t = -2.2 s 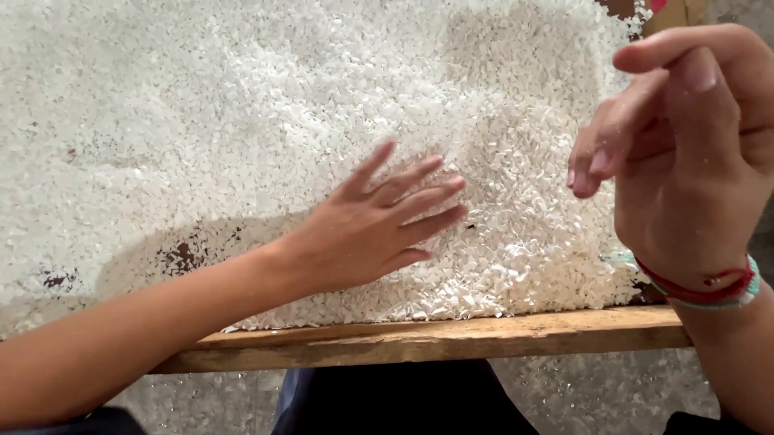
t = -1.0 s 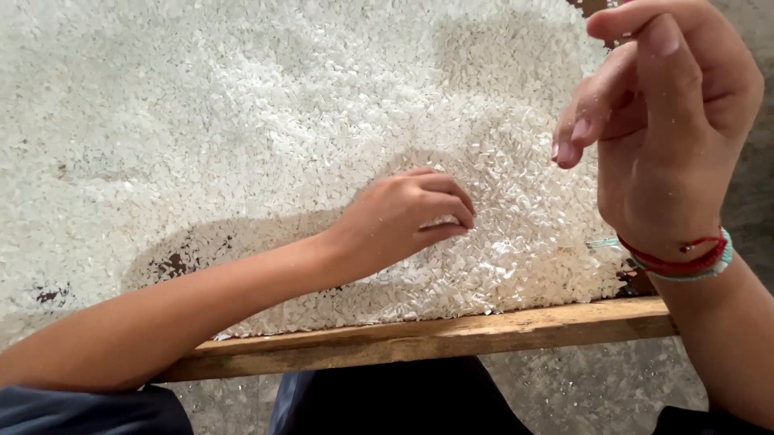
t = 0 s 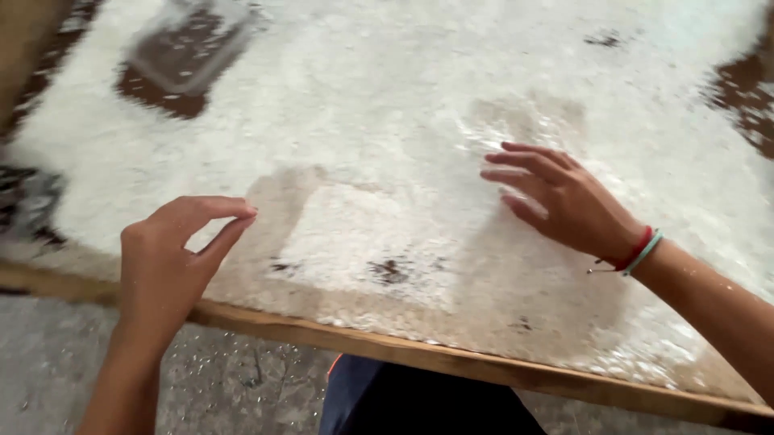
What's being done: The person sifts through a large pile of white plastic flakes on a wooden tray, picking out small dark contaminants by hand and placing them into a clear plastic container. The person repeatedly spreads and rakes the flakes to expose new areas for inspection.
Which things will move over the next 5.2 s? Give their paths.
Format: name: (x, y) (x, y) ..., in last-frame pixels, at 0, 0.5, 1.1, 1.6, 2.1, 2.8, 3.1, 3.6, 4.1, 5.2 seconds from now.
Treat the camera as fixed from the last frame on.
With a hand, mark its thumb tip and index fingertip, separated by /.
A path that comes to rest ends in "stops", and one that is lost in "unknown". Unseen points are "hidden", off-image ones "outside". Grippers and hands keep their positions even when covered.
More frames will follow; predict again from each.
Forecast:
pile of white plastic flakes: (423, 157) (423, 157) (419, 156) (416, 142) (399, 134) (396, 148) (396, 148) (396, 148) (396, 148) (421, 136)
left hand: (248, 219)/(248, 214) outside (181, 114)/(212, 117) (355, 166)/(370, 177) (355, 176)/(376, 184) (385, 217)/(386, 213) (394, 228)/(391, 227) (392, 225)/(388, 225) (404, 224)/(403, 203) (561, 180)/(592, 153)
right hand: (504, 199)/(483, 172) (507, 163)/(493, 142) (424, 230)/(395, 193) (484, 155)/(488, 100) (416, 232)/(403, 180) (534, 194)/(518, 162) (540, 189)/(526, 154) (531, 199)/(515, 162) (521, 207)/(502, 175) (441, 334)/(428, 320)

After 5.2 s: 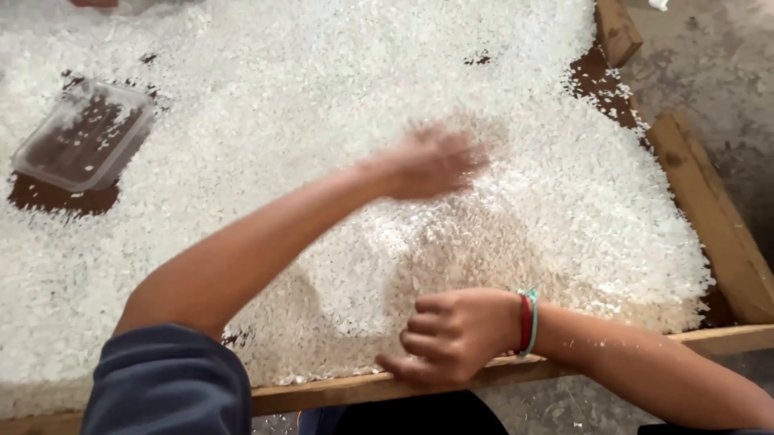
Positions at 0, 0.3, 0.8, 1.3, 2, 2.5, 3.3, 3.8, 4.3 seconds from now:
pile of white plastic flakes: (339, 181) (342, 176) (353, 175) (352, 174) (352, 177) (354, 176) (374, 183) (373, 193) (373, 193)
left hand: (469, 192)/(488, 162) (511, 205)/(543, 188) (519, 272)/(554, 251) (471, 147)/(481, 117) (502, 186)/(532, 165) (511, 211)/(523, 173) (536, 284)/(556, 254) (529, 206)/(532, 203) (513, 213)/(520, 206)
right hand: (395, 367)/(379, 358) (403, 385)/(377, 383) (408, 394)/(401, 382) (409, 401)/(401, 393) (408, 400)/(396, 396) (608, 162)/(613, 181) (603, 155)/(578, 162) (595, 165)/(571, 173) (605, 168)/(578, 176)

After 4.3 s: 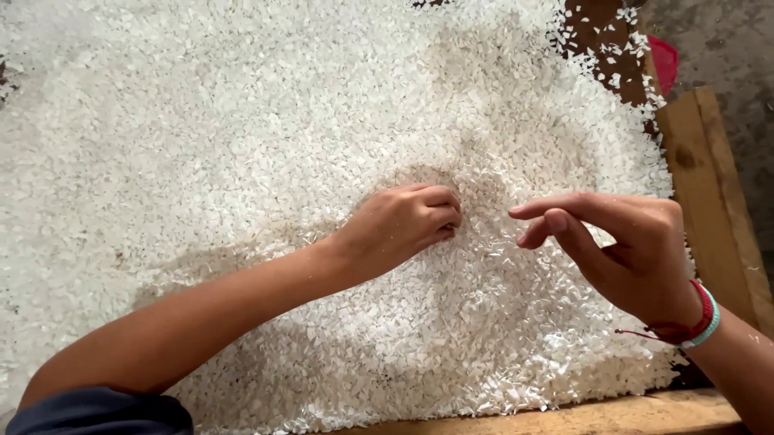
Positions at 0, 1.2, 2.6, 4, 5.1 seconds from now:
left hand: (451, 236)/(460, 227) (443, 297)/(456, 271) (403, 303)/(414, 302) (414, 323)/(430, 319) (419, 333)/(435, 331)
right hand: (550, 219)/(518, 218) (499, 238)/(477, 232) (490, 291)/(472, 275) (496, 285)/(478, 273) (488, 255)/(489, 247)

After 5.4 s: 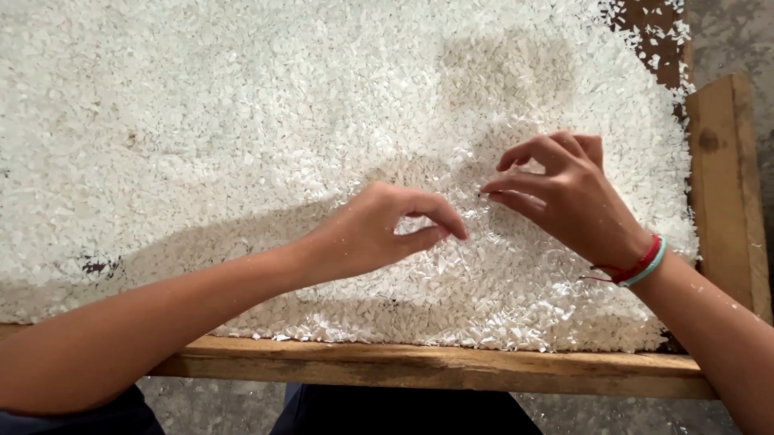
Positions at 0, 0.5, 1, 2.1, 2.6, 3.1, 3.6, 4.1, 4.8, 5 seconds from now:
pile of white plastic flakes: (327, 145) (327, 145) (327, 145) (263, 116) (241, 124) (230, 132) (216, 134) (202, 143) (190, 130) (184, 130)
left hand: (445, 238)/(462, 238) outside outside (23, 155)/(51, 158) (80, 178)/(106, 185) (179, 262)/(211, 196) (176, 319)/(233, 270) (154, 200)/(184, 145) (176, 319)/(231, 281) (169, 224)/(209, 189)
right hand: (495, 210)/(491, 191) (502, 207)/(503, 186) (506, 165)/(510, 159) (307, 100)/(287, 63) (197, 152)/(175, 95) (277, 205)/(216, 166) (286, 175)/(244, 153) (300, 183)/(261, 157) (291, 167)/(254, 140) (300, 161)/(268, 136)

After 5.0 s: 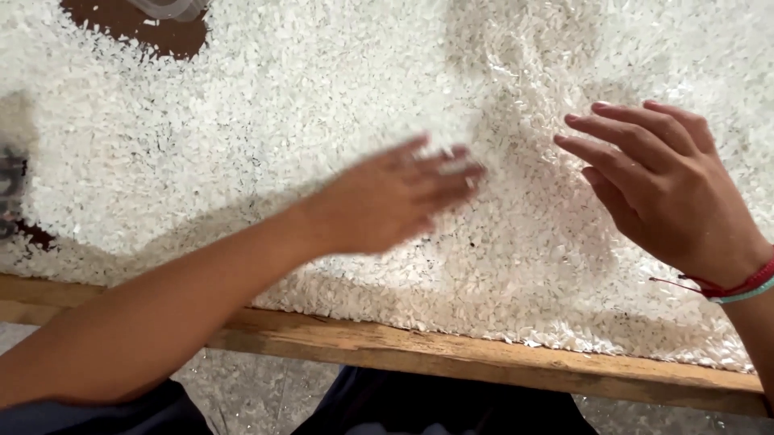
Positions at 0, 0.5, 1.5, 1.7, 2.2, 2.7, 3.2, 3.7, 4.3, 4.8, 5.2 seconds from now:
pile of white plastic flakes: (417, 121) (405, 133) (421, 126) (421, 126) (421, 126) (421, 126) (421, 126) (467, 89) (475, 84) (478, 93) (477, 84)
small dark fleck: (472, 244) (472, 244) (477, 240) (480, 233) (467, 165) hidden hidden hidden hidden hidden hidden
left hand: (447, 226)/(483, 192) (427, 164)/(457, 133) (465, 248)/(472, 247) (475, 236)/(480, 232) (464, 165)/(462, 156) outside outside (519, 321)/(578, 303) (584, 33)/(607, 48) (596, 315)/(636, 286) (622, 105)/(615, 125)
right hand: (585, 170)/(561, 142) (547, 206)/(524, 178) (561, 188)/(544, 157) (562, 188)/(549, 155) (557, 194)/(541, 162) (565, 175)/(545, 142) (556, 189)/(538, 156) outside outside outside outside

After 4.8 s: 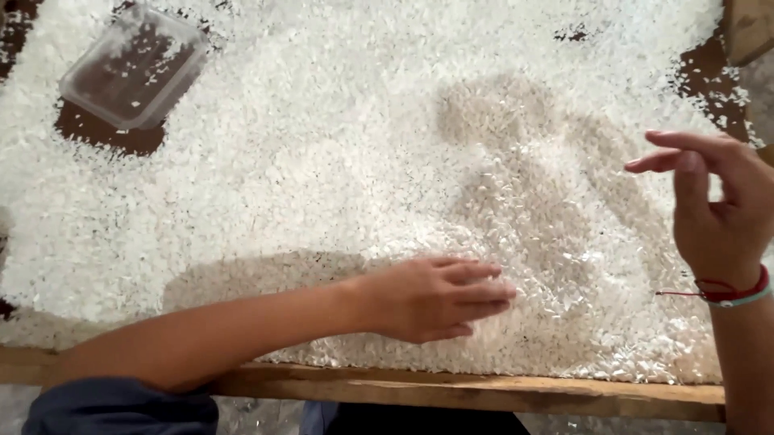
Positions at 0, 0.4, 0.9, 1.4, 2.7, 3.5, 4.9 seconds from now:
pile of white plastic flakes: (375, 163) (379, 157) (413, 148) (428, 154) (407, 169) (403, 165) (407, 171)
left hand: (478, 336)/(512, 307) (472, 163)/(475, 178) (560, 125)/(576, 144) (536, 245)/(531, 259) (521, 214)/(559, 183) (501, 132)/(517, 95) (495, 211)/(499, 212)
right hand: (686, 145)/(655, 136) (675, 131)/(645, 132) outside/(755, 87) outside/(750, 83) (767, 94)/(716, 96) (772, 97)/(717, 97) (739, 103)/(691, 108)

